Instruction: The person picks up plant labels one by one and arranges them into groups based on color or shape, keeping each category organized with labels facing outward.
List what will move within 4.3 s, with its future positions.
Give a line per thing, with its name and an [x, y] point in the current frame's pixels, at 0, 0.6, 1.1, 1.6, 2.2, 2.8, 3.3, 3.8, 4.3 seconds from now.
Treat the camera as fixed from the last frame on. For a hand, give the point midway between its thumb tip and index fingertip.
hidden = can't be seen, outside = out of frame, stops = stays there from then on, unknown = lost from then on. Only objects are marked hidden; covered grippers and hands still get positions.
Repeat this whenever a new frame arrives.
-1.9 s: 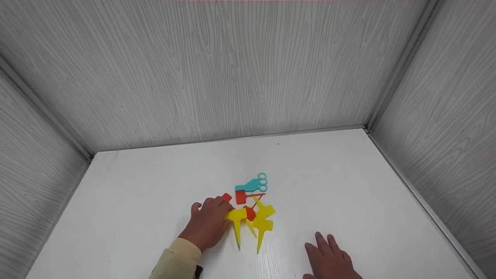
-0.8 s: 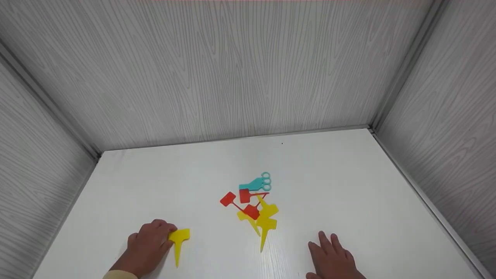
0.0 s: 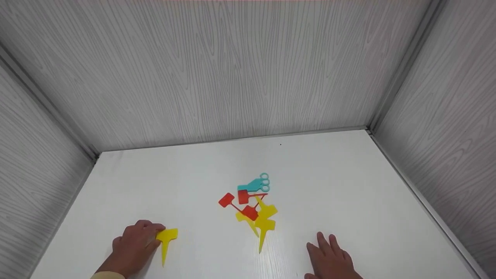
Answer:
yellow T-shaped plant label: [263, 230] [263, 230] [263, 230] [263, 230] [263, 230] [263, 230] [265, 227] [268, 229] [274, 235]
left hand: [161, 233] [161, 233] [161, 233] [189, 227] [241, 237] [261, 242] [262, 241] [264, 240] [267, 245]

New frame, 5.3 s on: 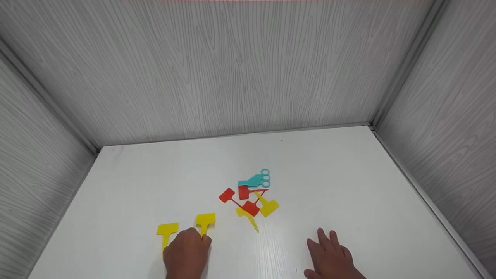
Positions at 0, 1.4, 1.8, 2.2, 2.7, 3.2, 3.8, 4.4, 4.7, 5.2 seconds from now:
yellow T-shaped plant label: [205, 225] [191, 233] stops
left hand: [200, 238] [187, 246] [187, 246] [188, 246] [189, 246] [218, 236] [256, 227] [247, 227] stops
right hand: [303, 252] [303, 253] [303, 254] [304, 254] [304, 254] [304, 254] [301, 251] [305, 253] [302, 252] [287, 246]

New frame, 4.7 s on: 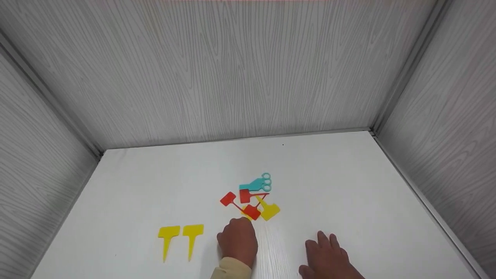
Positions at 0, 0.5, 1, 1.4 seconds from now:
left hand: [247, 228] [245, 230] [236, 231] [236, 236]
right hand: [303, 256] [287, 250] [264, 229] [263, 228]

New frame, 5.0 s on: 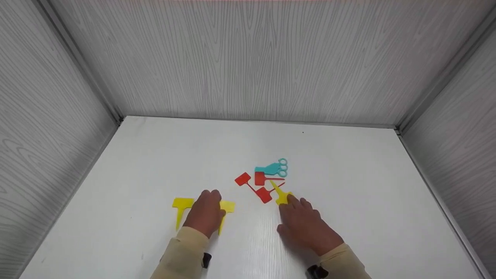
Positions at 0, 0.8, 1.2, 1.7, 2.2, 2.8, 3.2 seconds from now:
left hand: [220, 203] [221, 207] [221, 212] stops
right hand: [277, 215] [283, 201] [283, 200] [282, 199] [283, 198] [286, 191] [276, 185]

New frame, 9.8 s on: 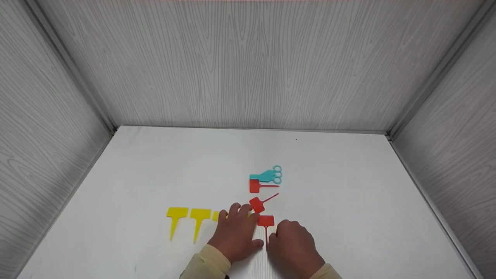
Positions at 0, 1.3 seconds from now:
right hand: [267, 234] [261, 200]

